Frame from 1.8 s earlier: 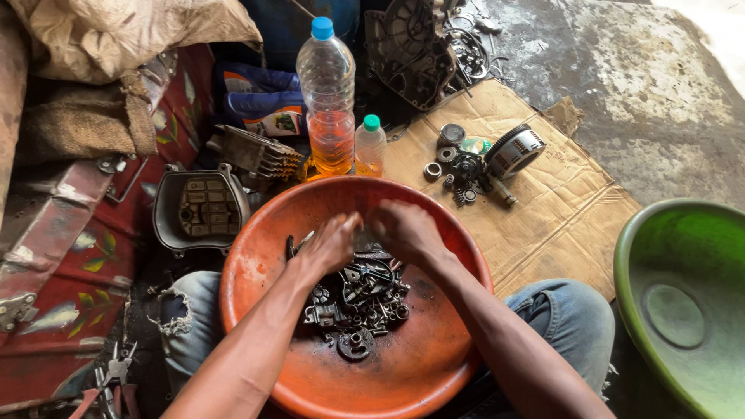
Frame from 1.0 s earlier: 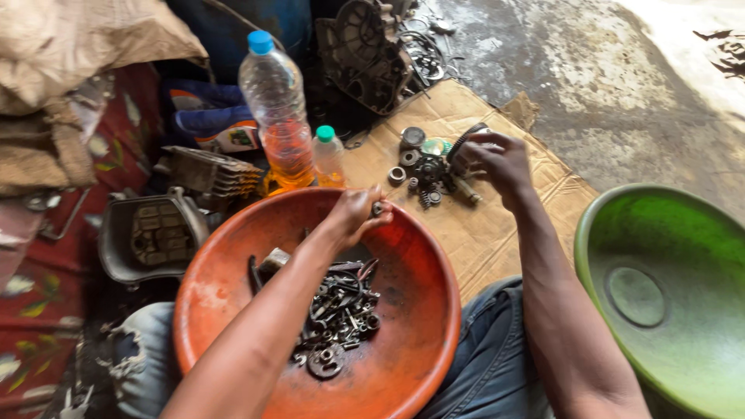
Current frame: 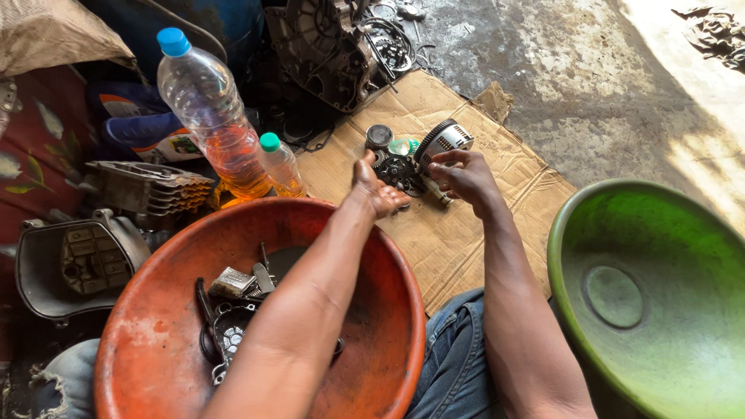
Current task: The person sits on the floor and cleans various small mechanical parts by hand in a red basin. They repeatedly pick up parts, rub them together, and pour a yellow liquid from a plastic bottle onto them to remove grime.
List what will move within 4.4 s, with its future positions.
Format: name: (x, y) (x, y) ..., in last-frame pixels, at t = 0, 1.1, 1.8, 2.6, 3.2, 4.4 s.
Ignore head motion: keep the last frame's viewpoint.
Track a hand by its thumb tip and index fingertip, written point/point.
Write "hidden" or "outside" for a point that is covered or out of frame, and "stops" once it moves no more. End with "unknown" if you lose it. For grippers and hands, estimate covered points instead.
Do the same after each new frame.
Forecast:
small plastic bottle with green cap: (283, 169) (283, 169) (283, 169) (283, 169) (283, 169) (321, 174)
long black metal rod: hidden hidden (221, 259) (220, 254) (230, 231) (270, 306)
left hand: (368, 148)/(391, 189) (262, 316)/(269, 305) (244, 279)/(240, 263) (244, 247)/(234, 243) (230, 237)/(235, 231) (262, 240)/(282, 265)
right hand: (433, 168)/(435, 161) (316, 285)/(308, 275) (308, 275)/(305, 262) (306, 265)/(293, 260) (307, 158)/(285, 177) (315, 194)/(306, 165)

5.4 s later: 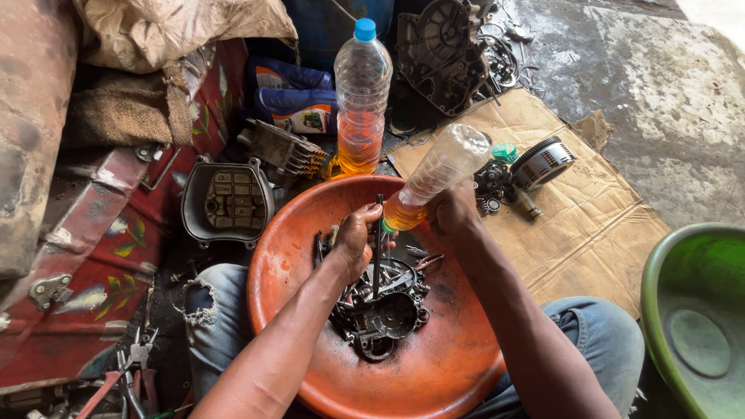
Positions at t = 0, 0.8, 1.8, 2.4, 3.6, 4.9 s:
small plastic bottle with green cap: (435, 177) (429, 182) (425, 185) (411, 194) (434, 180) (425, 182)
long black metal rod: (377, 247) (377, 238) (371, 239) (364, 229) (368, 238) (375, 238)
left hand: (378, 205)/(391, 206) (370, 202)/(373, 202) (359, 201)/(371, 197) (353, 198)/(363, 194) (354, 196)/(376, 200) (358, 197)/(382, 198)
right hand: (426, 185)/(431, 175) (415, 197)/(415, 182) (413, 195)/(411, 181) (409, 202)/(403, 183) (418, 199)/(417, 183) (408, 190)/(408, 180)

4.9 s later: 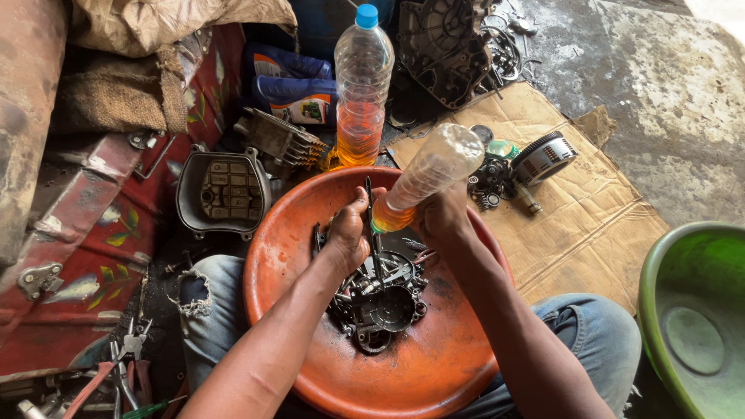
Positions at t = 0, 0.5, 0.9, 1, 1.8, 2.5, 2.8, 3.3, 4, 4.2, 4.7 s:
small plastic bottle with green cap: (427, 176) (412, 189) (412, 189) (417, 184) (425, 181) (396, 200) (437, 173) (438, 167) stops
long black metal rod: (375, 232) (361, 219) (356, 222) (362, 226) (370, 234) (354, 219) (377, 244) (376, 267) (378, 265) (379, 263) (383, 253)
left hand: (359, 191)/(383, 191) (343, 179)/(363, 178) (338, 181)/(361, 181) (342, 182)/(365, 185) (351, 190)/(372, 194) (334, 181)/(355, 184) (367, 190)/(385, 214) (391, 219)/(393, 217) (389, 212)/(394, 208) (386, 209)/(399, 202) (385, 209)/(396, 210)
right hand: (410, 184)/(410, 173) (398, 198)/(396, 187) (400, 193)/(396, 183) (403, 193)/(401, 182) (410, 184)/(411, 174) (389, 200)/(388, 187) (426, 167)/(427, 167) (424, 178)/(428, 170) (428, 178)/(427, 170) (427, 180)/(427, 170) (430, 175)/(431, 165)

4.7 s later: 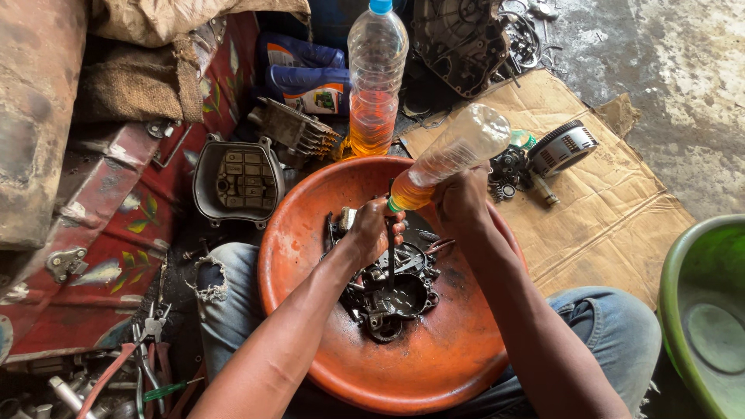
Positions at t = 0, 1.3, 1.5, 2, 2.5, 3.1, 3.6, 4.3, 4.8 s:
small plastic bottle with green cap: (451, 156) (455, 154) (442, 162) (478, 144) (408, 122) (408, 129) stops
long black metal rod: (391, 244) (373, 243) (373, 246) (366, 230) (361, 219) (363, 197) (368, 178) (375, 172) (387, 186)
left hand: (392, 200)/(404, 202) (379, 186)/(405, 211) (384, 195)/(392, 203) (379, 176)/(373, 221) (369, 183)/(383, 198) (377, 187)/(380, 170) (379, 184)/(375, 165) (388, 183)/(371, 165) (399, 195)/(381, 174)
right hand: (439, 166)/(440, 155) (438, 174)/(444, 151) (432, 174)/(431, 163) (467, 155)/(470, 130) (424, 122)/(402, 133) (418, 171)/(414, 176) (410, 216)/(413, 205) (417, 213)/(418, 202) (417, 214)/(418, 199)

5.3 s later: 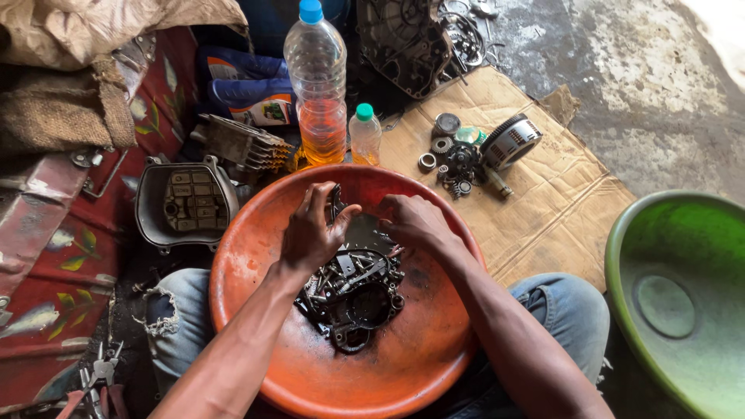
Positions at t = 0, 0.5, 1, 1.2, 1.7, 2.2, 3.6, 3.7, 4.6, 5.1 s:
long black metal rod: (336, 204) (348, 202) (470, 157) (510, 201) stops
black rubber gasket loop: (357, 251) (357, 251) hidden hidden hidden hidden (352, 232) (343, 226) (338, 201) (360, 200)
left hand: (359, 208)/(334, 185) (359, 183)/(336, 171) (460, 148)/(456, 144) (459, 134)/(462, 139) (364, 203)/(361, 202) (333, 264)/(341, 256) (319, 226)/(327, 222) (314, 212)/(322, 209) (304, 194)/(309, 195) (333, 213)/(337, 220)
right hand: (380, 223)/(381, 209) (380, 221)/(381, 213) (382, 243)/(385, 236) (383, 238)/(389, 230) (384, 239)/(381, 237) (382, 261)/(379, 251) (387, 264)/(392, 258) (391, 261)/(393, 258) (370, 218)/(375, 212) (381, 218)/(384, 199)

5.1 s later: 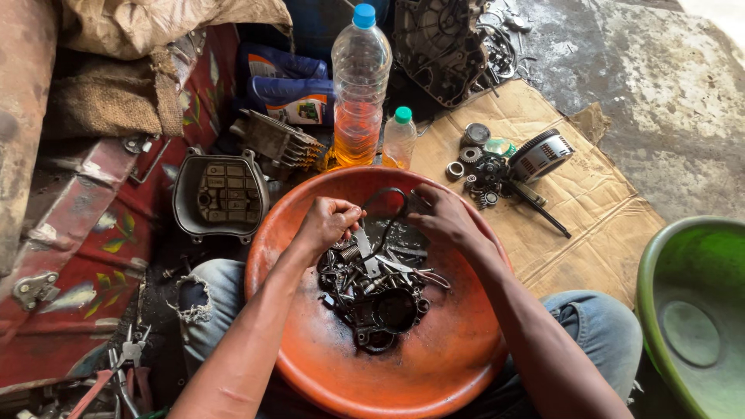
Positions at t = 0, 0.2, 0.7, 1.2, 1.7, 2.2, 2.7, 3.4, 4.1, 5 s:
black rubber gasket loop: (389, 198) (388, 194) (379, 219) (369, 222) (374, 218) (372, 202) (372, 205) (366, 196) (351, 190) (368, 205)
left hand: (362, 209)/(365, 217) (360, 209)/(360, 217) (359, 221)/(356, 221) (367, 225)/(368, 234) (345, 216)/(357, 219) (339, 184)/(346, 199) (362, 192)/(363, 209) (386, 211)/(382, 215) (385, 200)/(388, 204) (370, 229)/(346, 254)
right hand: (409, 218)/(412, 198) (416, 208)/(424, 190) (408, 211)/(398, 188) (378, 238)/(377, 213) (398, 229)/(397, 207) (398, 222)/(399, 203) (392, 224)/(391, 203) (381, 221)/(388, 205) (380, 213)/(388, 198) (384, 225)/(376, 196)

